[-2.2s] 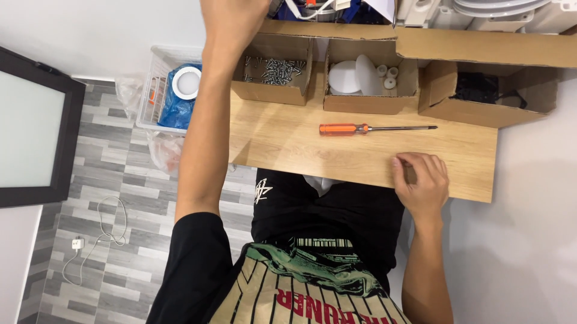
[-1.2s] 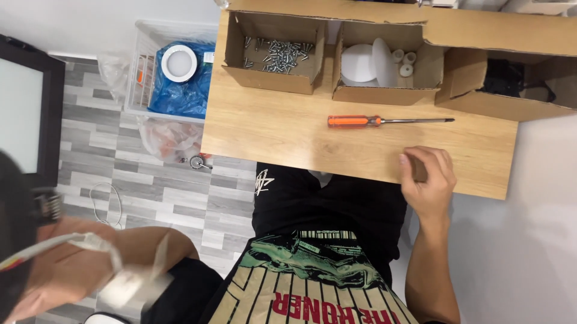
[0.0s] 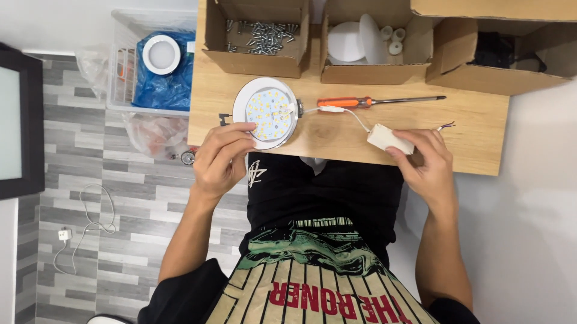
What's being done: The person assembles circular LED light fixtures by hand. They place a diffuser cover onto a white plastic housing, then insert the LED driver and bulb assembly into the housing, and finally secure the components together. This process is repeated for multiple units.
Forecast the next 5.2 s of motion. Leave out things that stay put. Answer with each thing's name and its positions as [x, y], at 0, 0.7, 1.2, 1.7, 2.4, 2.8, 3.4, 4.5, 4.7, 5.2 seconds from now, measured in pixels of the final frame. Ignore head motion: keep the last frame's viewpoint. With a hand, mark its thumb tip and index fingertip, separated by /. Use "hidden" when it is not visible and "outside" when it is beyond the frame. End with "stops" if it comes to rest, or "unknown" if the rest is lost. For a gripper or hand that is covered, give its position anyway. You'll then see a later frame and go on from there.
round LED module with wired driver: [267, 112] [218, 107] [223, 100] stops
white plastic housing ring: hidden hidden hidden hidden hidden [443, 92] [397, 153] [378, 145] [375, 143] [375, 137]
orange-handled screwdriver: [374, 102] [374, 102] [374, 102] [374, 102] [374, 102] [374, 102] [374, 102] [399, 105] [431, 111] [449, 111]
left hand: [252, 139]/[253, 143] [217, 129]/[220, 131] [226, 124]/[227, 125] [228, 125]/[225, 121] [282, 154]/[277, 147] [319, 166]/[316, 156] [380, 187]/[387, 177] [355, 170]/[369, 168] [358, 170]/[367, 164] [363, 181]/[367, 167]
right hand: [386, 148]/[393, 133] [295, 142]/[299, 130] [307, 142]/[314, 126] [455, 27]/[477, 15] unknown

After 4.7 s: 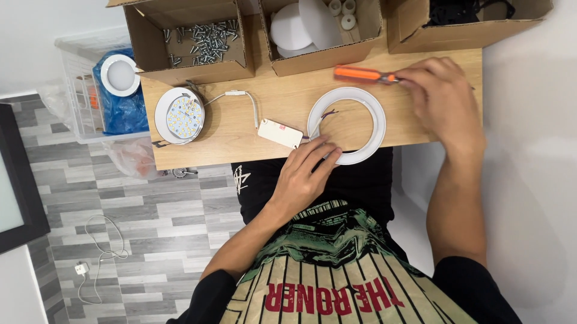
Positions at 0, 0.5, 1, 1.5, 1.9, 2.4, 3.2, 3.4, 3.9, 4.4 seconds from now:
frosted white diffuser disc: [319, 22] [319, 22] [352, 36] [390, 52] [372, 148] [339, 185] [356, 122] [349, 120] stops
orange-handled screwdriver: [398, 79] [413, 81] stops
left hand: [333, 158]/[339, 151] [339, 169]/[339, 154] [328, 188]/[328, 177] [312, 178]/[311, 171] [344, 196]/[325, 169] [359, 211]/[324, 168] [337, 173]/[334, 160] [333, 171]/[331, 158] stops
right hand: [402, 78]/[395, 73] [311, 62]/[310, 48] [313, 15]/[327, 10] [423, 50]/[440, 46] [397, 141]/[407, 132] [352, 191]/[351, 167] [343, 149]/[357, 114] [338, 147]/[348, 112] [335, 149]/[344, 113] [334, 153]/[345, 113]

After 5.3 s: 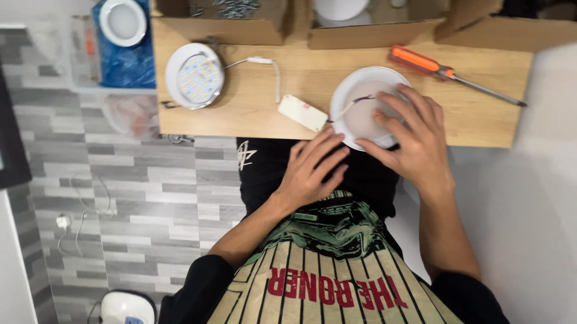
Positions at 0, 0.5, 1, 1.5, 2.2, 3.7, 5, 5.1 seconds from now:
round LED module with wired driver: [195, 76] [195, 76] [182, 86] [143, 269] [368, 168] [380, 101] stops
left hand: [345, 164]/[346, 151] [208, 109]/[173, 96] [172, 113]/[171, 115] [136, 288]/[97, 264] [342, 170]/[343, 150] [365, 107]/[362, 75] [360, 107]/[356, 78] [360, 106]/[356, 78]
right hand: [355, 139]/[376, 119] [367, 134]/[384, 114] [373, 145]/[393, 123] [357, 184]/[382, 150] [395, 201]/[437, 169] [407, 95]/[413, 87] stops

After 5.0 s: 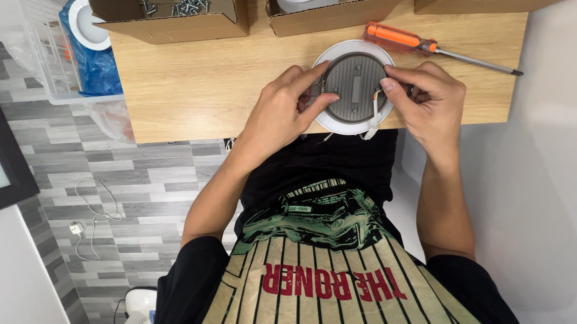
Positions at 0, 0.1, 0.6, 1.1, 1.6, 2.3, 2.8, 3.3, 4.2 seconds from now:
round LED module with wired driver: [355, 87] [355, 88] [355, 87] [356, 88] [354, 90] [355, 95] [341, 121] [337, 134] [316, 138]
white plastic housing ring: [352, 87] [352, 87] [352, 87] [352, 87] [352, 87] [358, 92] [356, 118] [354, 131] [334, 133]
left hand: [334, 98]/[328, 66] [335, 97]/[328, 66] [335, 99]/[328, 61] [336, 97]/[329, 63] [336, 97]/[328, 64] [361, 127]/[386, 70] [353, 166]/[360, 89] [344, 182]/[351, 111] [313, 153]/[318, 118]
right hand: [383, 80]/[389, 68] [384, 80]/[389, 67] [383, 82]/[388, 69] [383, 81]/[387, 70] [381, 82]/[385, 71] [378, 81]/[393, 66] [365, 183]/[392, 74] [348, 190]/[370, 79] [323, 194]/[350, 89]

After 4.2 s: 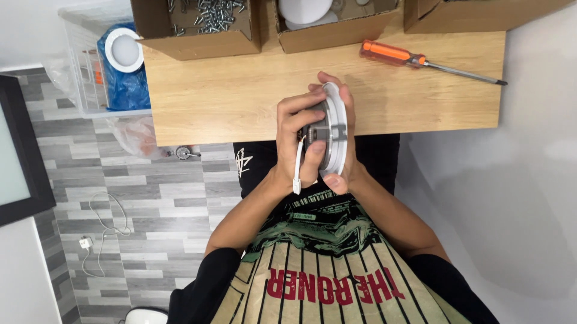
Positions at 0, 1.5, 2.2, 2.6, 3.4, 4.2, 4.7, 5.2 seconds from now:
round LED module with wired driver: [319, 131] [319, 135] [321, 137] [322, 137] [319, 133] [311, 143] [329, 167] [298, 183]
white plastic housing ring: [335, 131] [331, 135] [335, 135] [334, 137] [333, 134] [321, 143] [345, 166] [307, 185]
left hand: [316, 143]/[321, 113] [310, 142]/[314, 123] [327, 145]/[327, 104] [317, 145]/[327, 111] [327, 147]/[319, 101] [304, 143]/[312, 114] [333, 198]/[324, 146] [308, 243]/[289, 155]
right hand: [325, 187]/[348, 89] [320, 189]/[345, 98] [333, 187]/[346, 92] [338, 172]/[345, 89] [348, 156]/[335, 84] [323, 180]/[329, 95] [338, 199]/[364, 116] [281, 208]/[320, 147]

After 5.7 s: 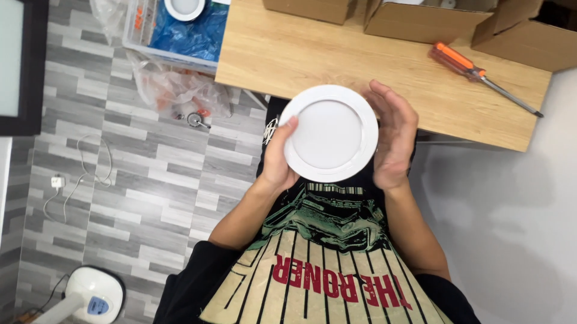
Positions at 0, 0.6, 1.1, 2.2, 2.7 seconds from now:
round LED module with wired driver: [328, 133] [283, 111] [297, 137] [156, 2] [182, 2]
white plastic housing ring: [328, 133] [266, 112] [291, 138] [156, 1] [182, 1]
frosted white diffuser disc: [328, 133] [261, 113] [288, 140] outside outside
left hand: [296, 119]/[312, 106] [251, 90]/[275, 98] [265, 103]/[300, 93] [128, 0]/[142, 2] outside/[162, 9]
right hand: [404, 174]/[386, 93] [321, 177]/[316, 165] [360, 120]/[371, 94] [304, 99]/[307, 64] [302, 95]/[305, 69]

